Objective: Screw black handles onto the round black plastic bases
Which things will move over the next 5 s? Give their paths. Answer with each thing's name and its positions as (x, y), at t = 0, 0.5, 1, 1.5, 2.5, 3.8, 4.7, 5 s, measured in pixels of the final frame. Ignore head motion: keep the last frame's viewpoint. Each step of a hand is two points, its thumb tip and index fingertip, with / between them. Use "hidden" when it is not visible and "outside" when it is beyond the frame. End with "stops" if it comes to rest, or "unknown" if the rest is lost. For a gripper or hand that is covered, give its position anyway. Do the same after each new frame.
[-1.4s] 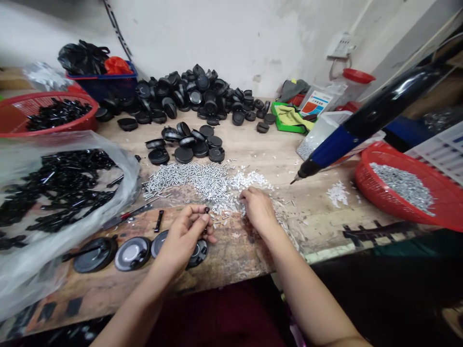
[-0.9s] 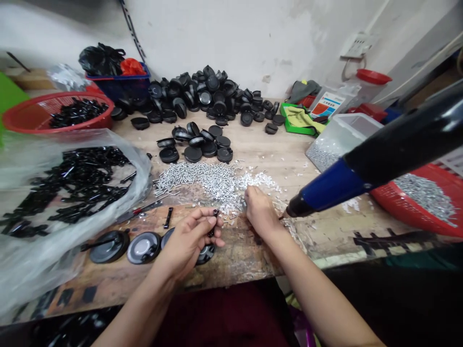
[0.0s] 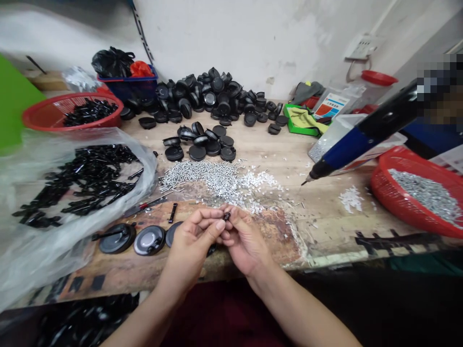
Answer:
round black plastic base: (211, 250) (211, 250) (211, 250) (211, 250) (220, 239) (223, 241) (217, 248) (223, 242)
black plastic handle: (226, 217) (224, 217) (203, 223) (216, 242) (225, 241) (210, 239) hidden hidden
left hand: (227, 222)/(222, 216) (225, 226)/(226, 220) (204, 231)/(204, 226) (208, 247)/(215, 242) (210, 250)/(215, 249) (210, 244)/(213, 241) (210, 250)/(214, 245) (212, 247)/(214, 244)
right hand: (231, 209)/(225, 213) (229, 222)/(224, 213) (221, 226)/(218, 224) (214, 248)/(212, 241) (217, 245)/(211, 236) (207, 279)/(219, 226) (209, 280)/(212, 235) (211, 281)/(224, 225)

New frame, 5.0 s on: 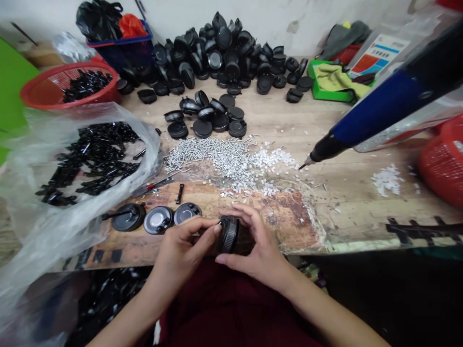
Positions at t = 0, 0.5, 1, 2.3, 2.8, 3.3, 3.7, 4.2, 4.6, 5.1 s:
round black plastic base: (228, 235) (243, 220) (258, 210) (261, 221) (250, 235) (247, 238) (243, 237) (239, 229) (178, 218) (108, 202)
black plastic handle: hidden hidden (248, 211) (248, 232) (246, 239) (246, 241) (245, 238) (243, 231) (190, 205) (135, 195)
left hand: (219, 231)/(222, 228) (231, 226)/(232, 219) (224, 180)/(226, 182) (238, 214)/(247, 212) (235, 223)/(241, 221) (232, 228)/(239, 219) (231, 232)/(241, 218) (233, 240)/(244, 211) (209, 217)/(198, 189) (150, 202)/(155, 187)
right hand: (219, 265)/(233, 209) (239, 229)/(236, 208) (257, 213)/(256, 197) (255, 222)/(253, 200) (252, 226)/(243, 207) (249, 229)/(245, 207) (248, 227)/(246, 206) (246, 221)/(246, 203) (208, 203)/(201, 197) (181, 167)/(176, 174)

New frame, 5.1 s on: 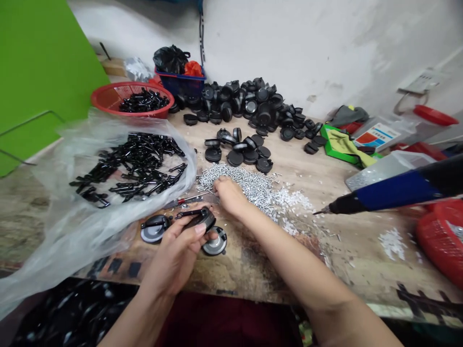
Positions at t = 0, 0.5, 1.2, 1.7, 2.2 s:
round black plastic base: (200, 222) (220, 234) (246, 257) (273, 262) (273, 263)
black plastic handle: (192, 213) (215, 220) (243, 242) (271, 249) (267, 251)
blue and black electric screwdriver: (405, 189) (405, 189) (405, 189) (405, 189) outside
left hand: (205, 223)/(208, 208) (229, 235)/(229, 218) (264, 266)/(256, 230) (292, 273)/(282, 250) (286, 269)/(280, 261)
right hand: (215, 190)/(211, 195) (239, 228)/(244, 228) (266, 263)/(269, 234) (303, 264)/(319, 238) (378, 231)/(431, 210)

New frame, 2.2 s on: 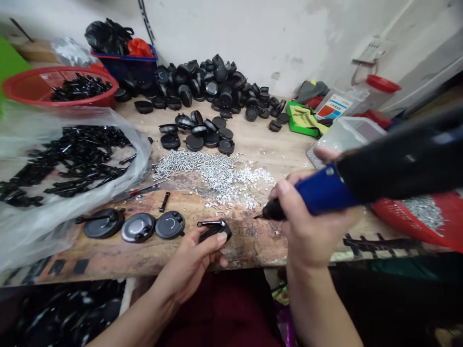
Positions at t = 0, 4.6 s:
round black plastic base: (216, 233) (216, 252)
black plastic handle: (211, 224) (218, 235)
blue and black electric screwdriver: (369, 173) (349, 222)
left hand: (226, 236)/(225, 230) (234, 249)/(228, 253)
right hand: (280, 182)/(318, 154) (241, 231)/(269, 208)

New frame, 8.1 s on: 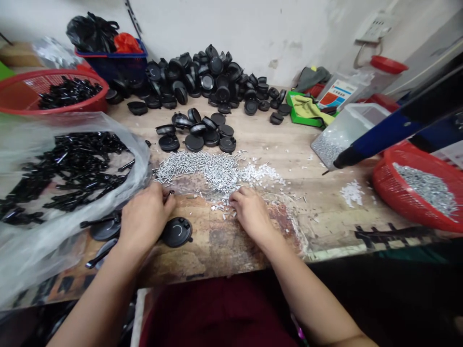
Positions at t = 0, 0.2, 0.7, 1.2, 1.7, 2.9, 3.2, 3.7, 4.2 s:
round black plastic base: (176, 231) (176, 231) (176, 231) (176, 231) (176, 231) (176, 231) (176, 231) (176, 231) (188, 233)
black plastic handle: (167, 195) (178, 193) (193, 218) (190, 219) (100, 212) (132, 220) (139, 224) (139, 225) (190, 226)
left hand: (174, 197)/(168, 198) (189, 197)/(181, 193) (199, 213)/(201, 205) (195, 210)/(192, 201) (107, 205)/(101, 200) (133, 218)/(135, 205) (143, 218)/(143, 207) (152, 224)/(153, 219) (180, 233)/(184, 227)
right hand: (233, 202)/(231, 205) (227, 203)/(227, 204) (231, 198)/(226, 201) (229, 194)/(224, 197) (202, 194)/(198, 197) (150, 194)/(149, 198) (150, 205)/(146, 208) (168, 222)/(165, 216) (190, 233)/(185, 224)

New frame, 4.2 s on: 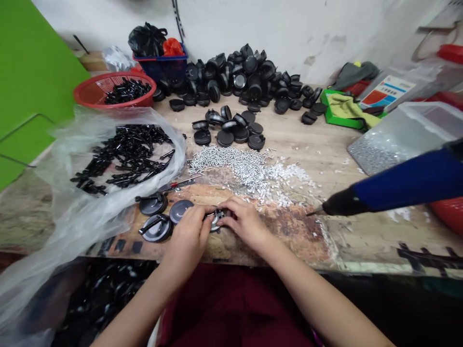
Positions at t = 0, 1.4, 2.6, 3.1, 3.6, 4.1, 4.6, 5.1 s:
round black plastic base: (216, 220) (215, 217) (233, 236) (245, 221) (257, 208) (256, 210) (258, 218) (258, 225)
black plastic handle: (220, 213) (225, 210) (229, 221) (241, 208) (263, 209) (266, 213) (261, 228) (267, 235)
left hand: (211, 217)/(215, 213) (213, 218)/(217, 217) (223, 227)/(230, 222) (235, 220)/(241, 211) (229, 178)/(227, 183) (254, 195)/(255, 192) (252, 208)/(260, 205) (253, 218)/(264, 218)
right hand: (218, 220)/(215, 211) (224, 216)/(222, 206) (224, 263)/(228, 215) (241, 235)/(244, 200) (268, 210)/(266, 192) (265, 212)/(262, 191) (265, 219)/(259, 193) (270, 222)/(255, 199)

